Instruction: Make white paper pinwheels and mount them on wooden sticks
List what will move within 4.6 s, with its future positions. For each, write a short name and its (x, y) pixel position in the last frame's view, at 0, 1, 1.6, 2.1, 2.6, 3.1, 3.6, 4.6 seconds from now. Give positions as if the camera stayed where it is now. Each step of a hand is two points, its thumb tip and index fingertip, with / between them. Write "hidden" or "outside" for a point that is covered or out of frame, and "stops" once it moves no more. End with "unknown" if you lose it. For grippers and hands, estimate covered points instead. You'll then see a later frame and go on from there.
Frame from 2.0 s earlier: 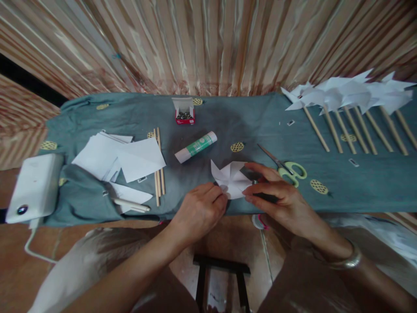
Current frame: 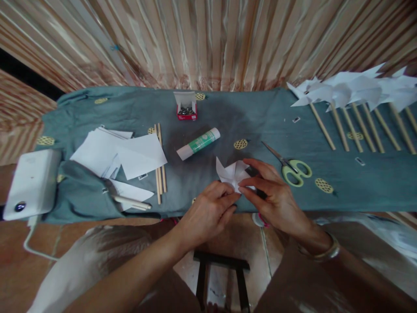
white paper pinwheel: (235, 177) (234, 176) (232, 176) (232, 175) (227, 173) (231, 174) (232, 175) (234, 177)
right hand: (243, 188)/(238, 187) (242, 187)/(237, 187) (244, 190)/(229, 183) (247, 187)/(231, 181) (237, 191)/(220, 182) (244, 191)/(227, 183) (249, 188)/(233, 181) (248, 180)/(250, 154)

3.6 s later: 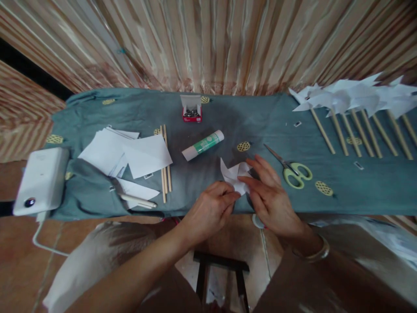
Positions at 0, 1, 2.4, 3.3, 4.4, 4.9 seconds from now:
white paper pinwheel: (235, 177) (237, 178) (224, 168) (218, 161) stops
left hand: (234, 202)/(243, 200) (235, 202)/(246, 198) (229, 169)/(225, 170) (223, 165)/(224, 162) (226, 164)/(224, 164) (225, 161)/(223, 162)
right hand: (252, 190)/(237, 182) (251, 181)/(253, 156) (238, 165)/(240, 149) (232, 173)/(229, 175) (231, 168)/(230, 172) (231, 168)/(231, 171)

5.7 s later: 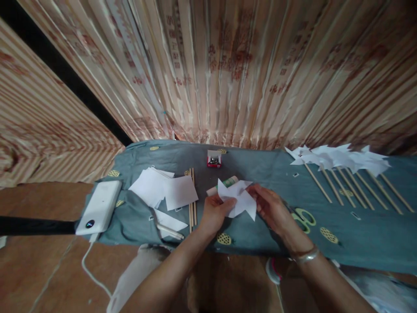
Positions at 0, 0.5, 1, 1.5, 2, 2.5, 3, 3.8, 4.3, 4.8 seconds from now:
white paper pinwheel: (237, 197) (222, 188) (186, 170) (186, 169) (190, 167) (216, 172) (234, 179) (243, 185) (252, 191) (249, 192)
metal thumbtack: hidden hidden hidden hidden (221, 156) hidden hidden (270, 195) (253, 197) (252, 197)
left hand: (241, 200)/(237, 199) (221, 187)/(221, 188) (189, 172)/(189, 172) (189, 172)/(190, 171) (193, 169)/(193, 171) (220, 174)/(217, 174) (237, 182)/(234, 181) (246, 188)/(244, 188) (255, 196)/(252, 198) (253, 197)/(252, 197)
right hand: (254, 184)/(247, 193) (233, 178)/(232, 178) (213, 160)/(214, 161) (212, 160)/(212, 162) (223, 155)/(220, 160) (252, 199)/(248, 199) (255, 196)/(253, 199) (269, 197)/(268, 199) (258, 198)/(256, 200) (256, 200)/(255, 201)

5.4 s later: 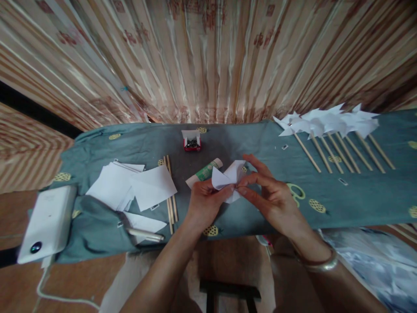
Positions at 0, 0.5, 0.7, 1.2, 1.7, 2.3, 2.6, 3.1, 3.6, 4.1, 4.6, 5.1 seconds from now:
white paper pinwheel: (231, 181) (229, 182) (229, 182) (232, 182) (238, 188) (239, 184) (239, 184) (239, 182) (240, 181) (239, 180) (240, 181) (235, 178)
left hand: (236, 187)/(236, 185) (237, 187)/(236, 184) (238, 188)/(237, 185) (238, 188)/(237, 183) (242, 191)/(240, 188) (243, 186)/(239, 181) (243, 186)/(239, 180) (240, 183)/(239, 177) (239, 183)/(239, 184) (242, 182)/(240, 177) (244, 184)/(239, 175) (241, 179)/(233, 172)
right hand: (240, 188)/(240, 191) (238, 188)/(239, 190) (238, 187)/(239, 190) (238, 187)/(242, 173) (242, 190)/(243, 162) (242, 185)/(246, 161) (242, 185)/(247, 161) (242, 182)/(247, 160) (244, 182)/(248, 161) (242, 182)/(247, 162) (242, 183)/(245, 163) (248, 173)/(247, 167)

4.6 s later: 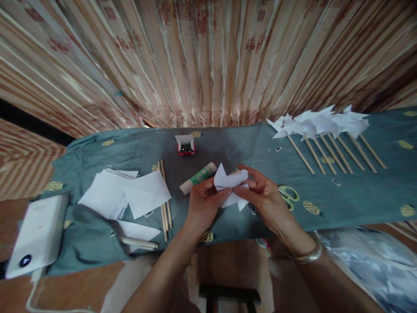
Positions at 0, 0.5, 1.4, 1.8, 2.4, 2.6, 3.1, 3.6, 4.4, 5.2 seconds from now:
left hand: (236, 189)/(231, 180) (232, 185)/(226, 178) (233, 190)/(232, 187) (231, 190)/(231, 186) (229, 192)/(231, 191) (230, 191)/(230, 191) (194, 172)/(201, 173) (199, 186)/(205, 182) (230, 206)/(223, 189) (226, 196)/(227, 188)
right hand: (234, 188)/(238, 168) (240, 179)/(239, 172) (232, 188)/(231, 185) (231, 189)/(229, 185) (229, 190)/(228, 185) (230, 190)/(228, 184) (238, 184)/(238, 181) (239, 185)/(238, 182) (229, 194)/(228, 189) (227, 194)/(224, 189)

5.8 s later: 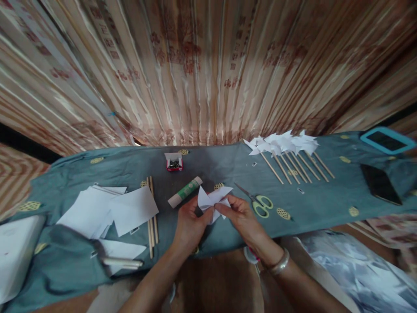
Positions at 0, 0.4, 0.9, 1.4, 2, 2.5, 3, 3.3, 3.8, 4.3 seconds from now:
white paper pinwheel: (214, 203) (215, 204) (216, 211) (210, 217) (204, 218) (204, 221) (204, 222) (204, 222) (202, 219) (208, 213)
left hand: (214, 206)/(214, 196) (216, 208)/(211, 193) (217, 214)/(216, 200) (211, 223)/(211, 209) (208, 225)/(207, 211) (207, 227)/(207, 213) (207, 228)/(207, 213) (207, 228)/(206, 214) (206, 225)/(203, 211) (202, 223)/(199, 204)
right hand: (214, 206)/(211, 201) (217, 208)/(215, 201) (217, 215)/(214, 209) (208, 226)/(208, 219) (204, 224)/(204, 220) (202, 225)/(203, 220) (201, 228)/(200, 217) (201, 227)/(200, 216) (201, 225)/(202, 220) (206, 217)/(206, 211)

